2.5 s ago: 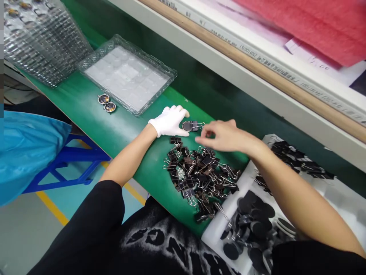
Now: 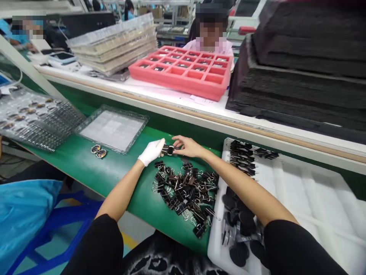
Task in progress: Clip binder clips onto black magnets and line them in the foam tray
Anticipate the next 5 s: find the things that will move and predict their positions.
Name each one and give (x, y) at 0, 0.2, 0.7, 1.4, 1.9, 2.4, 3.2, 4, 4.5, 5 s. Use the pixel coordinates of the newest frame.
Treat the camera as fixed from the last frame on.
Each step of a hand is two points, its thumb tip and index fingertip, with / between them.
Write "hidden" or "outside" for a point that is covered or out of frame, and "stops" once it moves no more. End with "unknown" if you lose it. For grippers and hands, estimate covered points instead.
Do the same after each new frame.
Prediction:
black round magnet: (168, 150) (172, 153) (283, 158) (273, 157) hidden hidden hidden hidden hidden hidden
black binder clip: (165, 150) (169, 152) (278, 156) (268, 156) hidden hidden hidden hidden hidden hidden
black binder clip: (172, 150) (176, 154) (289, 159) (280, 159) hidden hidden hidden hidden hidden hidden
round metal-rimmed component: (101, 154) (101, 154) (101, 154) (101, 154) (101, 154) (101, 155) hidden (164, 148) hidden hidden
left hand: (165, 140)/(166, 150) (160, 137)/(167, 149) (166, 141)/(167, 145) (165, 141)/(166, 145) (157, 150)/(159, 147) (94, 148)/(90, 144) (157, 163)/(160, 155) (164, 153)/(166, 144) (169, 153)/(170, 143) (167, 154)/(169, 146)
right hand: (172, 151)/(170, 142) (178, 153)/(176, 150) (284, 159)/(275, 153) (280, 160)/(272, 155) (255, 169)/(248, 165) (209, 182)/(202, 175) (232, 205)/(225, 197) (170, 150)/(167, 146) (174, 152)/(166, 148) (172, 157)/(167, 156)

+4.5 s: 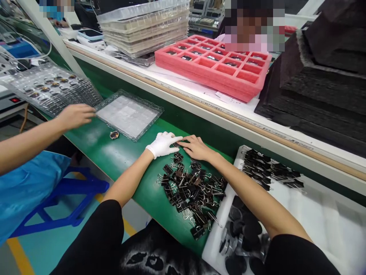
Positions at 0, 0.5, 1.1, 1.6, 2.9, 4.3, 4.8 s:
black binder clip: hidden hidden (182, 147) (183, 148) (173, 141) (172, 144) (176, 145)
left hand: (178, 148)/(181, 138) (176, 149)/(180, 141) (174, 149)/(174, 142) (176, 153)/(175, 147) (171, 152)/(175, 140) (174, 150)/(173, 142) (178, 149)/(177, 141)
right hand: (184, 148)/(176, 143) (182, 153)/(176, 151) (183, 142)/(190, 152) (185, 131)/(185, 131) (177, 152)/(177, 153) (188, 129)/(188, 129) (190, 130)/(191, 129)

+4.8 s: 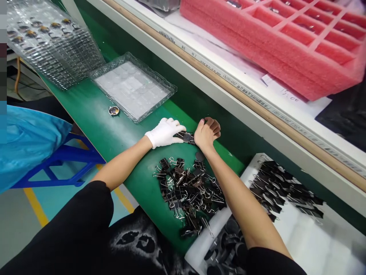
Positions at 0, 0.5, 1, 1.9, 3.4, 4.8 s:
black round magnet: (187, 137) (187, 134) (202, 154) (318, 215) hidden hidden
black binder clip: (181, 135) (181, 131) (196, 150) (310, 209) hidden hidden
black binder clip: (192, 140) (194, 136) (210, 158) (326, 222) hidden hidden
black round magnet: hidden hidden hidden hidden (276, 239) (184, 136)
left hand: (183, 141)/(183, 131) (183, 137)/(184, 129) (195, 136)/(184, 148) (206, 137)/(205, 135) (166, 143)/(166, 130) (186, 140)/(185, 132)
right hand: (203, 121)/(203, 120) (202, 122)/(200, 118) (208, 160)/(214, 169) (327, 223)/(314, 209) (281, 242)/(269, 231) (184, 152)/(184, 154)

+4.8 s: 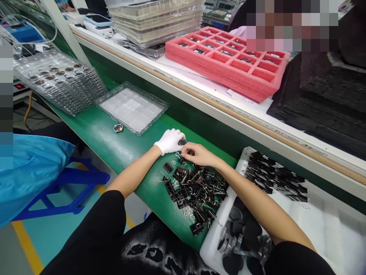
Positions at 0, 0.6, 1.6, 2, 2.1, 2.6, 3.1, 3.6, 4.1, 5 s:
black round magnet: (182, 142) (179, 141) (184, 142) (182, 143) (181, 144) (177, 145) (181, 143) (187, 143) (188, 143) (199, 148)
black binder clip: (188, 154) (189, 145) (189, 145) (187, 143) (183, 140) (175, 140) (176, 141) (182, 140) (184, 141) (194, 145)
black binder clip: hidden hidden hidden hidden hidden (192, 145) (191, 148) (192, 148) (192, 147) (204, 150)
left hand: (184, 145)/(182, 139) (179, 146)/(178, 138) (182, 144)/(189, 135) (185, 150)/(182, 139) (184, 151)/(182, 134) (178, 152)/(183, 135) (181, 151)/(182, 139) (187, 148)/(187, 141) (188, 148)/(190, 141) (195, 131)/(186, 146)
right hand: (184, 154)/(184, 156) (193, 127)/(196, 134) (197, 131)/(198, 130) (190, 132)/(191, 134) (182, 152)/(186, 152) (196, 142)/(198, 148) (195, 127)/(197, 127) (201, 131)/(200, 130) (201, 131)/(200, 131) (199, 151)/(200, 150)

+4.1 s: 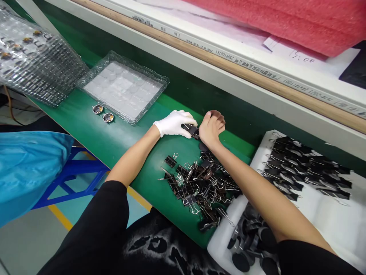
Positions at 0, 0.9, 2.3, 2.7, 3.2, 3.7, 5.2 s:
black round magnet: (193, 130) (207, 140) (332, 197) hidden hidden hidden hidden
black binder clip: (187, 127) (200, 137) (321, 191) hidden hidden hidden hidden
black binder clip: (197, 134) (214, 142) (343, 203) hidden hidden hidden hidden
black round magnet: hidden hidden hidden hidden hidden (299, 223) (184, 130)
black binder clip: hidden hidden hidden hidden (167, 158) (167, 158) (176, 153)
round metal-rimmed component: (108, 118) (108, 118) (108, 118) (107, 117) (137, 127) (164, 136) hidden
round metal-rimmed component: (98, 109) (98, 109) (98, 109) (98, 109) (105, 117) hidden hidden
left hand: (193, 137)/(195, 127) (202, 118)/(190, 137) (181, 122)/(182, 130) (110, 125)/(109, 122) (114, 119)/(109, 117) (164, 141)/(160, 131) (186, 135)/(190, 126)
right hand: (209, 113)/(208, 113) (208, 146)/(209, 142) (352, 215)/(344, 202) unknown

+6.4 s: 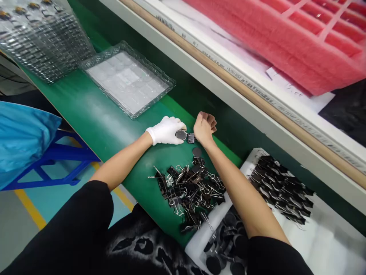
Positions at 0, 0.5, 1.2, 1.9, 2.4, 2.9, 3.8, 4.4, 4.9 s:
black round magnet: (181, 134) (182, 135) (185, 136) (186, 130) (181, 134) (183, 135) (182, 132) (187, 134) (194, 135)
black binder clip: (191, 138) (191, 138) (192, 138) (189, 127) (183, 126) (176, 131) (176, 128) (182, 132) (188, 133)
black binder clip: hidden hidden hidden hidden hidden (192, 139) (190, 137) (192, 138) (201, 137)
left hand: (183, 141)/(184, 132) (182, 141)/(185, 131) (186, 142)/(191, 126) (182, 147)/(191, 123) (179, 143)/(189, 129) (177, 138)/(178, 129) (176, 135)/(177, 127) (181, 136)/(183, 128) (185, 129)/(176, 137)
right hand: (201, 113)/(197, 114) (205, 115)/(201, 117) (205, 115)/(202, 119) (196, 152)/(207, 163) unknown

